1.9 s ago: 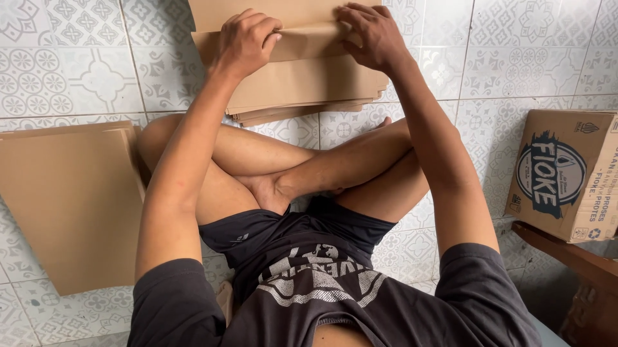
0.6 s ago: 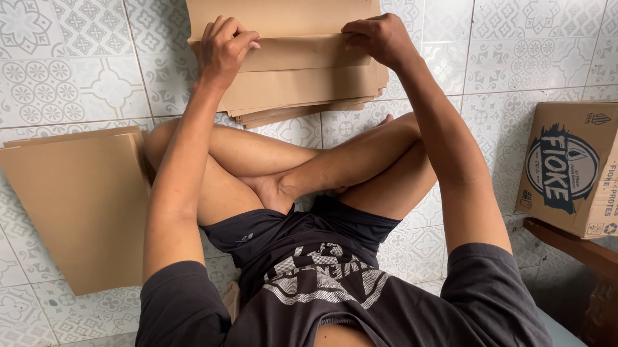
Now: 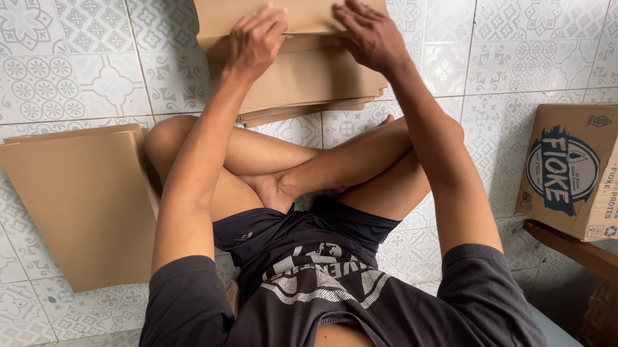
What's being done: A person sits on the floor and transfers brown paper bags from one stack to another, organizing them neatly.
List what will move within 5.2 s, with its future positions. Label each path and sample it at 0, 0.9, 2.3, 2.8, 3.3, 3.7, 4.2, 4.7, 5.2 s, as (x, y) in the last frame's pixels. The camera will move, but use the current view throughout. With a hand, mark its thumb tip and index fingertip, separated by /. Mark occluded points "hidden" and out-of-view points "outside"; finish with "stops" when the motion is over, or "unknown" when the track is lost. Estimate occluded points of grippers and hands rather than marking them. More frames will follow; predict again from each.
brown paper bag: (299, 19) (288, 20) (288, 38) (290, 27) (292, 27) (291, 41) (301, 46) (289, 50) (295, 48)
left hand: (281, 30)/(280, 30) (219, 44)/(231, 34) (309, 81)/(297, 46) (277, 58)/(263, 28) (238, 73)/(230, 52) (234, 71)/(229, 55) (249, 85)/(235, 51) (254, 75)/(232, 48) (240, 68)/(206, 51)
right hand: (335, 37)/(327, 15) (367, 29)/(343, 20) (317, 72)/(310, 45) (325, 75)/(334, 34) (364, 59)/(381, 39) (361, 68)/(380, 50) (240, 91)/(242, 47) (320, 67)/(324, 27) (367, 65)/(384, 54)

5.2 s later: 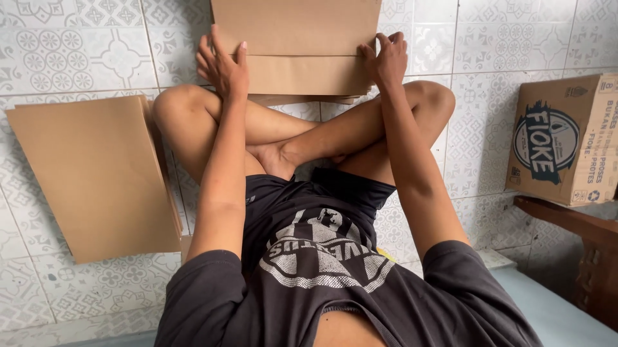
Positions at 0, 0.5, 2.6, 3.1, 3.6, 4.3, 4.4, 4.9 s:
brown paper bag: (295, 26) (298, 25) hidden hidden (296, 12) (306, 14) stops
left hand: (244, 45)/(215, 26) (235, 53)/(221, 42) unknown

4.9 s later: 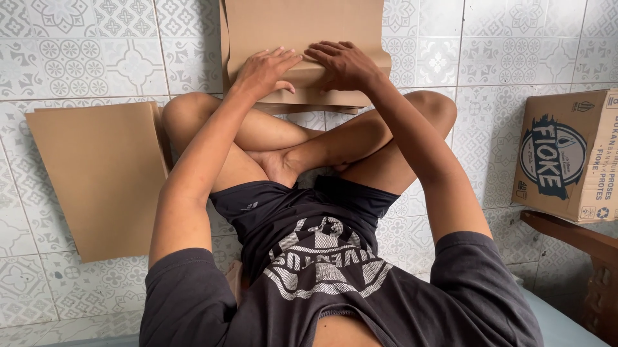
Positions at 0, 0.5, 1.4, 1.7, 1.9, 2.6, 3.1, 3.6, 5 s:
left hand: (292, 90)/(299, 55) (259, 72)/(286, 45) (255, 64)/(268, 46) (308, 54)/(318, 46) (304, 55)/(316, 47) (262, 55)/(267, 50) (276, 82)/(279, 54) (357, 81)/(350, 44) (266, 54)/(257, 28)
right hand: (322, 94)/(307, 51) (330, 77)/(320, 39) (344, 61)/(330, 45) (344, 59)/(332, 44) (336, 62)/(331, 41) (355, 51)/(351, 47) (336, 82)/(333, 49) (335, 85)/(334, 50) (355, 35)/(369, 5)

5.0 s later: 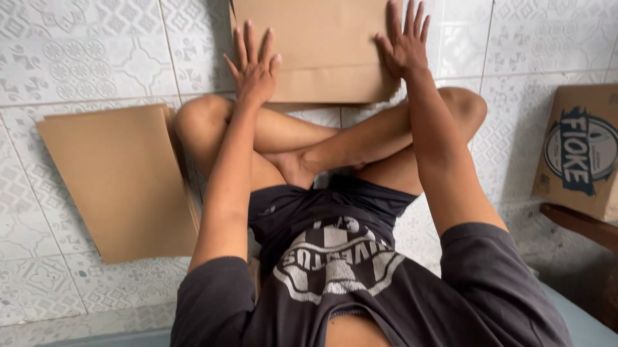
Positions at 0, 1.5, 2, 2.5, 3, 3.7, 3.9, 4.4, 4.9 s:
brown paper bag: (314, 32) (301, 63) (223, 177) (142, 232) (140, 216) (109, 200) stops
brown paper bag: (319, 86) (319, 86) (319, 86) (319, 86) (319, 86) (319, 86) (319, 86) (338, 119) (329, 136)
left hand: (278, 61)/(269, 35) (282, 99)/(245, 85) (166, 197)/(134, 166) unknown
right hand: (372, 40)/(386, 8) (335, 139)/(334, 130) (336, 177)/(295, 168) (191, 251)/(187, 207) (189, 230)/(170, 201) (379, 77)/(388, 65) (381, 66)/(393, 58) (376, 73)/(388, 53) (385, 71)/(391, 51)

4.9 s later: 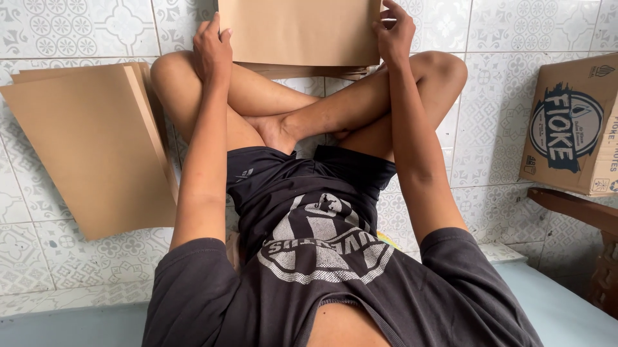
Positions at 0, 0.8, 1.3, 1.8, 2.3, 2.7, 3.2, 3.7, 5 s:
brown paper bag: (299, 29) (304, 21) (302, 5) (303, 5) (302, 7) (302, 3) (301, 11) (302, 11) (302, 25)
left hand: (227, 33)/(218, 15) (231, 37)/(228, 17) (227, 36)/outside (231, 41)/outside (235, 41)/outside (234, 29)/(230, 4) (239, 43)/(238, 14) (235, 29)/(231, 11) (273, 51)/(264, 14)
right hand: (376, 25)/(383, 1) (375, 23)/(379, 0) (373, 34)/outside (374, 28)/outside (362, 50)/outside (363, 33)/(368, 1) (362, 40)/(359, 22) (364, 34)/(363, 13) (340, 60)/(349, 5)

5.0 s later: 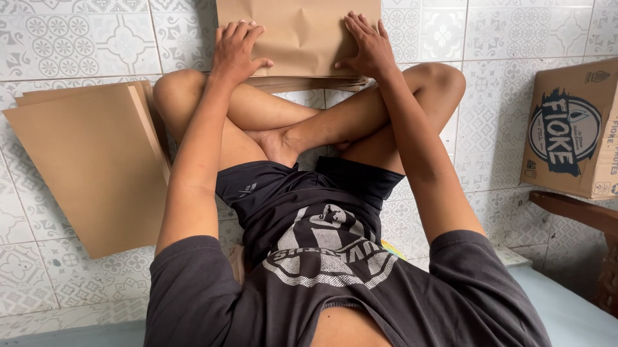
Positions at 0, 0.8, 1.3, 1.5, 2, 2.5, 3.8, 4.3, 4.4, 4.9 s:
brown paper bag: (299, 35) (298, 34) (298, 36) (297, 35) (297, 34) (294, 27) (298, 24) (298, 21) (299, 23) (297, 17)
left hand: (272, 62)/(261, 27) (245, 42)/(248, 37) (224, 41)/(219, 34) (224, 40)/(215, 24) (230, 43)/(206, 19) (230, 37)/(221, 15) (260, 46)/(257, 21) (276, 50)/(270, 32) (276, 51)/(273, 22) (273, 46)/(277, 34)
right hand: (338, 68)/(344, 14) (363, 39)/(359, 30) (368, 43)/(375, 34) (368, 41)/(376, 29) (362, 44)/(381, 12) (362, 39)/(364, 18) (359, 34)/(361, 11) (359, 37)/(358, 10) (358, 38)/(358, 10) (292, 59)/(289, 21)

